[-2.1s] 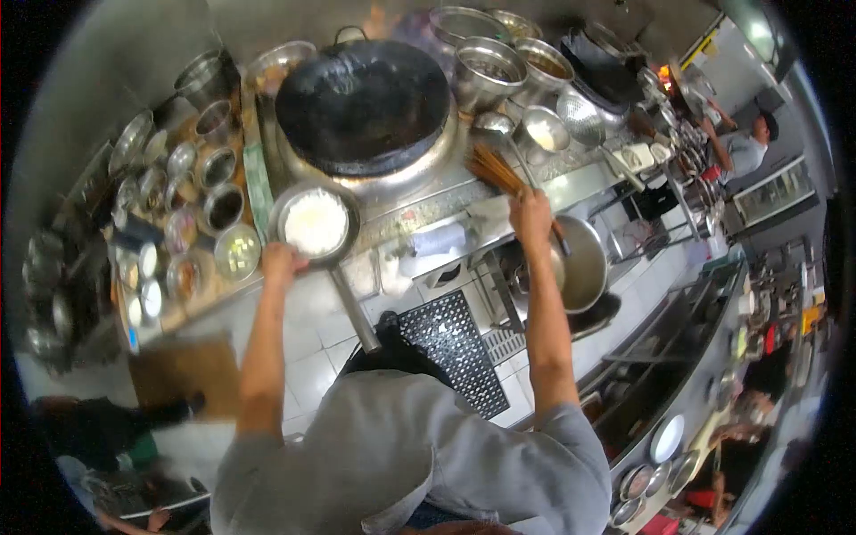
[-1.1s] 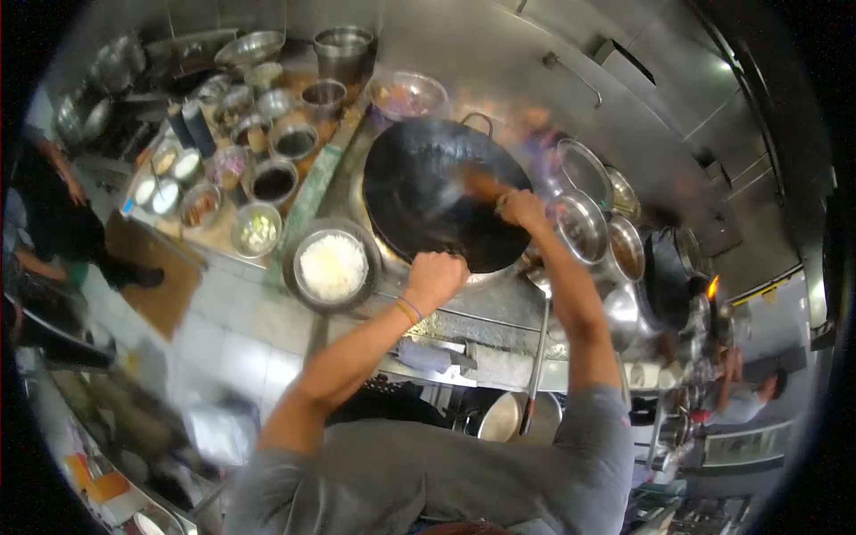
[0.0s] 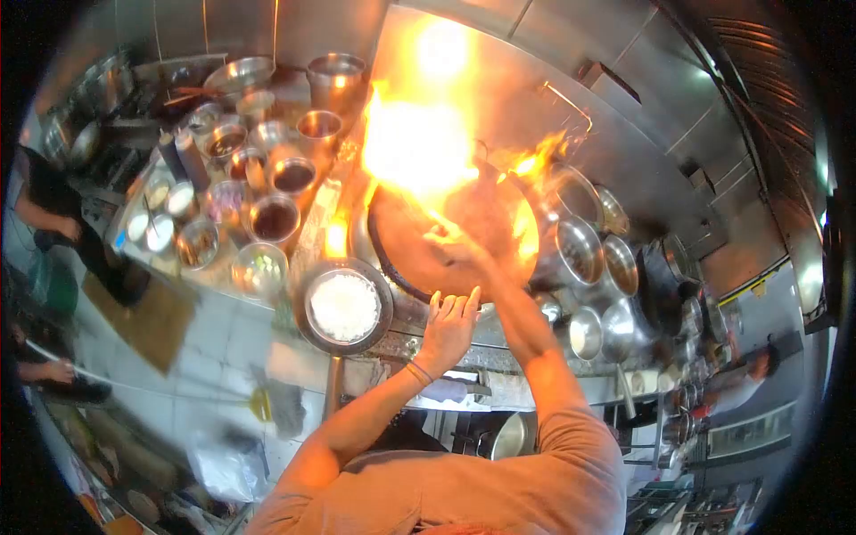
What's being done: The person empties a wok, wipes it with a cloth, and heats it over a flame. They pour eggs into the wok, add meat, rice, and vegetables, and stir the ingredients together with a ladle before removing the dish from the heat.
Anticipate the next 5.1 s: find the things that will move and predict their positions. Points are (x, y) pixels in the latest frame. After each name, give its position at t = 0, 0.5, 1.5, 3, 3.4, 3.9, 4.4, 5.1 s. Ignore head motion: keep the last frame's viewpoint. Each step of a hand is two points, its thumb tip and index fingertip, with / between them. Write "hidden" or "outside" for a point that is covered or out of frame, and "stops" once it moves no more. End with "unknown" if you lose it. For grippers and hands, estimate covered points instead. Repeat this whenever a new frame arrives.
black wok: (452, 227) (454, 223) (459, 223) (453, 226) (445, 266) (468, 248) (483, 235) (477, 237)
bamboo wok brush: (431, 218) (491, 191) (569, 277) (522, 349) stops
long-handled steel ladle: (550, 314) (550, 314) (550, 314) hidden hidden (541, 369) (576, 372) (655, 314)
left hand: (476, 317)/(476, 290) (472, 308)/(466, 309) (471, 426)/(480, 427) (473, 307)/(462, 305) (555, 312)/(541, 305) (490, 326)/(491, 321) (480, 307)/(460, 313) (480, 388)/(485, 374)
right hand: (438, 225)/(445, 210) (469, 222)/(481, 215) (581, 317)/(592, 293) (552, 402)/(563, 404) (502, 388)/(509, 381) (525, 421)/(530, 418) (530, 433)/(529, 440) (630, 318)/(626, 325)

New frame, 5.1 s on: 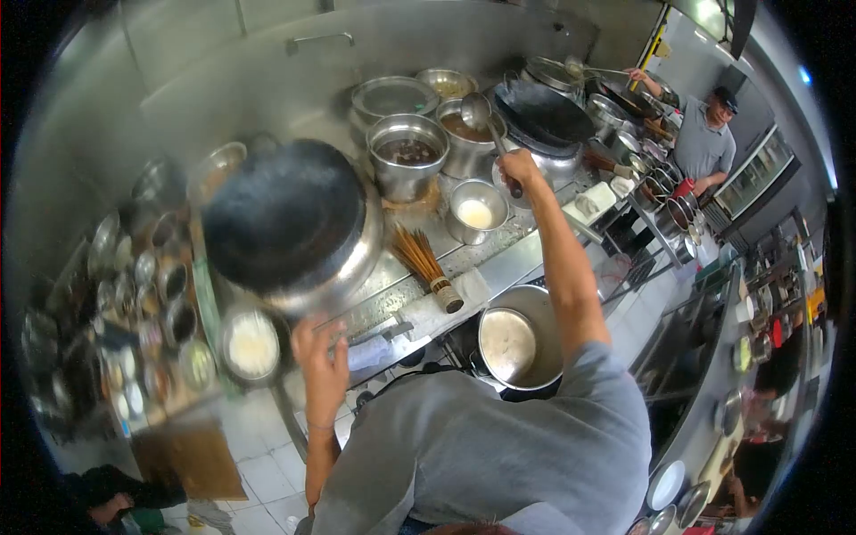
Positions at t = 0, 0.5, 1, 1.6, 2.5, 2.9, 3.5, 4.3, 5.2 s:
long-handled steel ladle: (495, 138) (515, 131) (394, 199) (335, 243) (485, 169) (507, 148) (480, 266) (451, 268) (336, 234)
left hand: (343, 343)/(338, 328) (327, 325)/(320, 306) (312, 280)/(309, 280) (317, 401)/(328, 373) (341, 505)/(357, 482) (399, 503)/(406, 480) (435, 465)/(452, 439) (368, 488)/(383, 465) (375, 458)/(381, 437)
right hand: (498, 159)/(500, 169) (532, 139)/(536, 147) (447, 211)/(419, 218) (373, 292)/(374, 295) (513, 204)/(494, 197) (511, 174)/(510, 175) (499, 325)/(493, 311) (471, 318)/(472, 325) (351, 280)/(355, 284)

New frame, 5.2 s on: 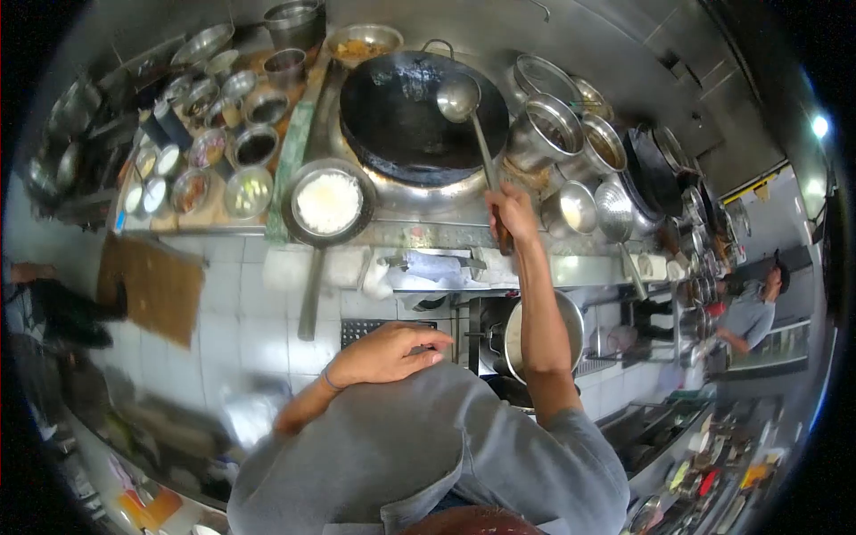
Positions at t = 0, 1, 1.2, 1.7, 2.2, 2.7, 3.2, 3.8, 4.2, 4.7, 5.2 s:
long-handled steel ladle: (483, 154) (582, 158) (594, 170) (552, 271) (541, 263) (546, 277) stops
left hand: (440, 358)/(449, 341) (444, 374)/(449, 353) (447, 384)/(452, 360) (422, 373)/(428, 347) (428, 358)/(441, 341) (447, 370)/(459, 369) (481, 398)/(486, 394) (584, 519)/(600, 479) (520, 345)/(520, 325) (479, 262)/(474, 260) (459, 244)/(453, 244)
right hand: (490, 195)/(490, 200) (608, 196)/(599, 196) (603, 197)/(603, 203) (544, 310)/(552, 298) (547, 311)/(552, 309) (402, 466)/(402, 473) (437, 452)/(430, 452) (412, 474)/(412, 474) (410, 482)/(403, 480) (432, 493)/(425, 492) (480, 471)/(474, 469)

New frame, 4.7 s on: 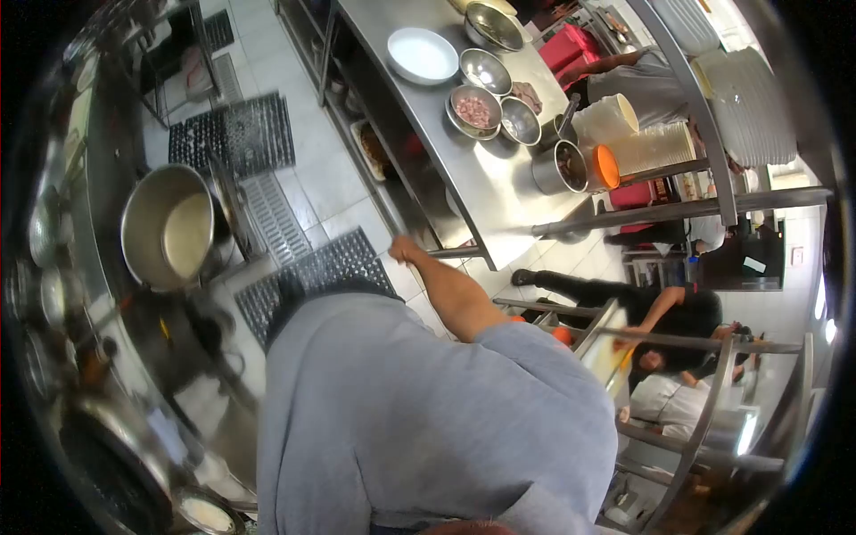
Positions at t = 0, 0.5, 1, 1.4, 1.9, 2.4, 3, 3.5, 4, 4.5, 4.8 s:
left hand: (134, 427)/(137, 418) (142, 409)/(147, 405) (141, 399)/(146, 396) unknown
right hand: (392, 254)/(396, 261) (338, 223)/(341, 227) (386, 240)/(386, 246) (393, 230)/(393, 238) (401, 222)/(401, 224) (469, 193)/(487, 173) (459, 197)/(476, 174) (453, 201)/(475, 171) (453, 198)/(474, 170) (452, 194)/(476, 171) (448, 182)/(464, 160)

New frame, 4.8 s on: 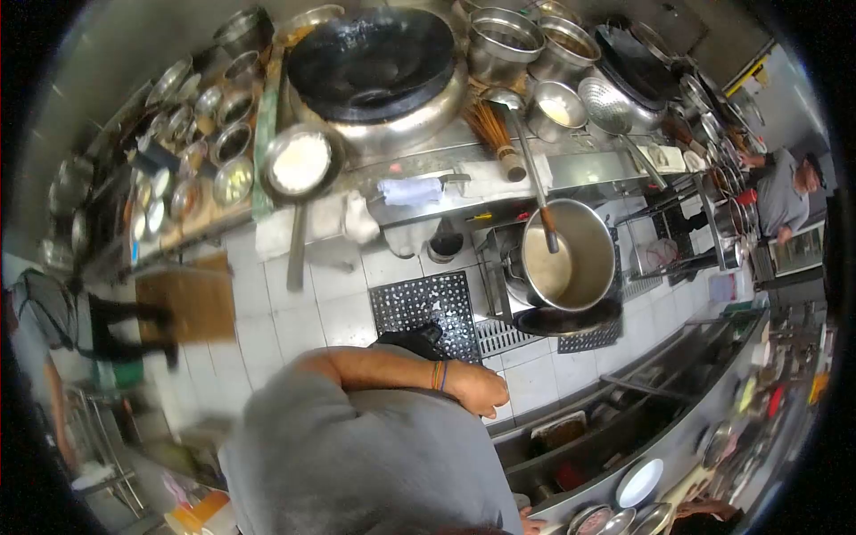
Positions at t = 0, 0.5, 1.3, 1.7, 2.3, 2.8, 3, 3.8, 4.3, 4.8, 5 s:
long-handled steel ladle: (530, 167) (530, 167) (530, 158) (417, 62) (384, 56) (516, 42) (508, 66) (625, 302) (560, 446) (528, 470) (529, 461)
left hand: (491, 416)/(488, 403) (500, 413)/(492, 402) (342, 336)/(348, 340) (292, 302)/(299, 301) (324, 318)/(328, 316) (322, 323)/(326, 324) (327, 292)/(331, 296) (428, 171)/(428, 181) (518, 342)/(501, 334) (597, 507)/(593, 497) (595, 502)/(597, 494)
right hand: (534, 500)/(549, 511) (543, 473)/(565, 478) (532, 213)/(536, 219) (441, 113)/(443, 121) (441, 71)/(408, 71) (520, 47)/(519, 56) (513, 91)/(519, 89) (543, 357)/(552, 335) (507, 452)/(515, 444) (497, 467)/(510, 458) (489, 461)/(500, 454)

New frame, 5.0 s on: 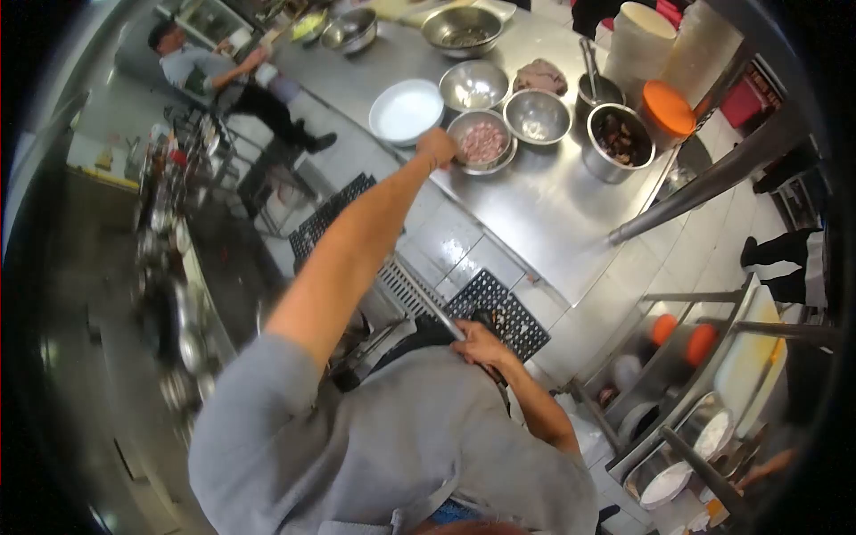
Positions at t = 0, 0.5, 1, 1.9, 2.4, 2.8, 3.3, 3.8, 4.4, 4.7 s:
long-handled steel ladle: (431, 308) (420, 279) (340, 197) (302, 140) (292, 123) (270, 109) (285, 58) (293, 23) outside outside
steel bowl of diced meat: (479, 139) (452, 118) (249, 228) (239, 174) (232, 133) (228, 117) (239, 86) (246, 55) (256, 40) (252, 43)
left hand: (458, 150)/(448, 159) (424, 123)/(431, 127) (247, 250)/(252, 250) (237, 198)/(235, 201) (228, 153)/(227, 154) (225, 132)/(226, 133) (235, 100)/(235, 102) (240, 69)/(241, 72) (252, 52)/(252, 53) (248, 55)/(247, 56)
right hand: (452, 348)/(446, 333) (449, 327)/(444, 313) (365, 227)/(368, 229) (320, 148)/(324, 152) (300, 133)/(304, 134) (257, 131)/(270, 127) (266, 88)/(280, 80) (282, 42)/(293, 39) outside outside

